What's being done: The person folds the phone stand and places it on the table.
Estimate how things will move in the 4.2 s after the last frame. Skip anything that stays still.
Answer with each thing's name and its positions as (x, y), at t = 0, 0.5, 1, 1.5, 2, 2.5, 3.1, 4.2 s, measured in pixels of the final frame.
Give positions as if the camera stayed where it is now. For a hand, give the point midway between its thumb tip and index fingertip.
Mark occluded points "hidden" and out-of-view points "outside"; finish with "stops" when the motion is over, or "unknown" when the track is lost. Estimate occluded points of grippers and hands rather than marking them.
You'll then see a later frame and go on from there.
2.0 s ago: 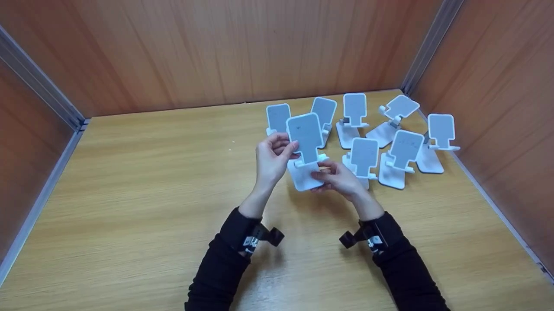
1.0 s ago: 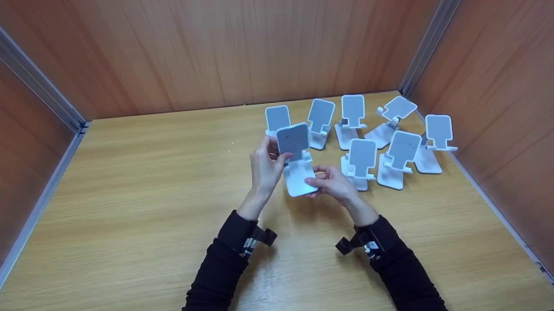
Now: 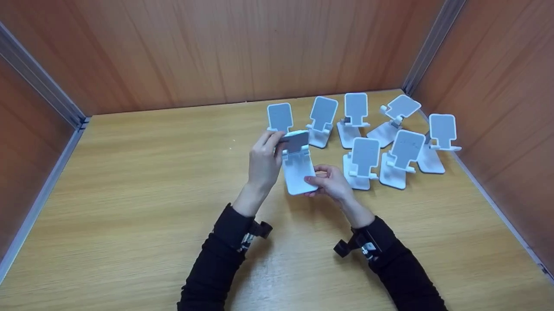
white folding phone stand: (298, 163) (309, 162) (306, 162) (306, 161) (311, 157) (308, 156) (303, 156) (237, 146)
left hand: (281, 138) (299, 160) (294, 167) (295, 167) (296, 160) (292, 159) (288, 165) (223, 155)
right hand: (302, 176) (309, 168) (309, 167) (313, 157) (318, 154) (315, 156) (309, 160) (288, 122)

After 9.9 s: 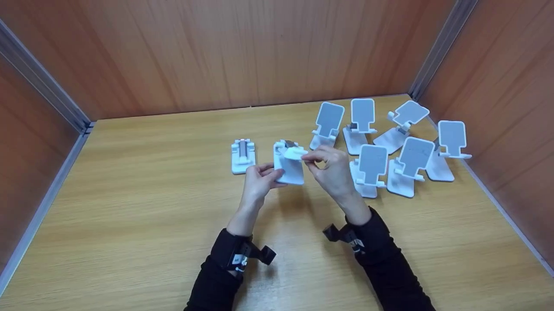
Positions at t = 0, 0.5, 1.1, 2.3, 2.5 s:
white folding phone stand: (290, 161) (286, 158) (285, 153) stops

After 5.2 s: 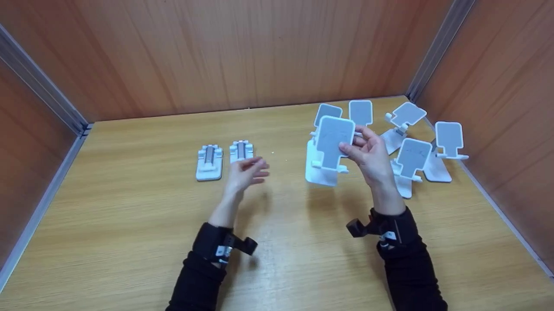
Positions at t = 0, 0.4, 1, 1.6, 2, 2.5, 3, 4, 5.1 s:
white folding phone stand: (329, 151) (317, 155) (312, 158) (311, 158) (313, 159) (310, 160) (307, 163) (306, 166) (303, 161)
left hand: (259, 160) (295, 171) (293, 177) (295, 176) (295, 177) (293, 176) (292, 179) (290, 179) (283, 172)
right hand: (339, 136) (326, 139) (320, 144) (321, 140) (321, 138) (314, 133) (315, 142) (318, 148) (318, 153)

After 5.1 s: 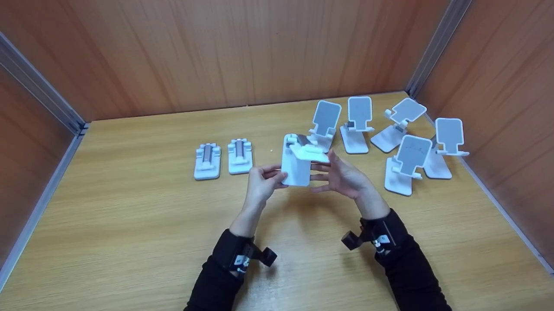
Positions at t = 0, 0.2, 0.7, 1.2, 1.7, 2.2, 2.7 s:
white folding phone stand: (301, 159) (302, 159) (302, 159) (302, 158) (302, 155) (301, 154) (271, 150)
left hand: (282, 170) (282, 166) (288, 162) (288, 165) (288, 167) (285, 168) (255, 163)
right hand: (316, 151) (315, 152) (309, 158) (309, 158) (310, 159) (308, 161) (329, 130)

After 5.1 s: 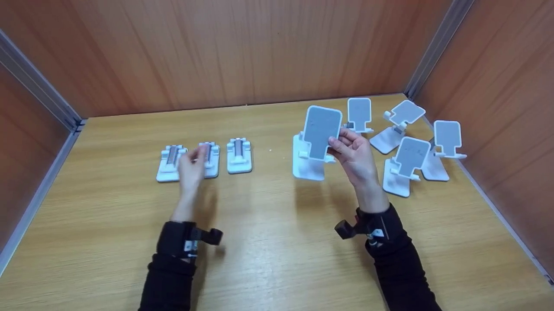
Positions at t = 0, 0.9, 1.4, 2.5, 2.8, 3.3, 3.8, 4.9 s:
white folding phone stand: hidden (317, 149) (317, 152) (319, 160) (316, 161) (304, 162) (300, 160) (300, 154)

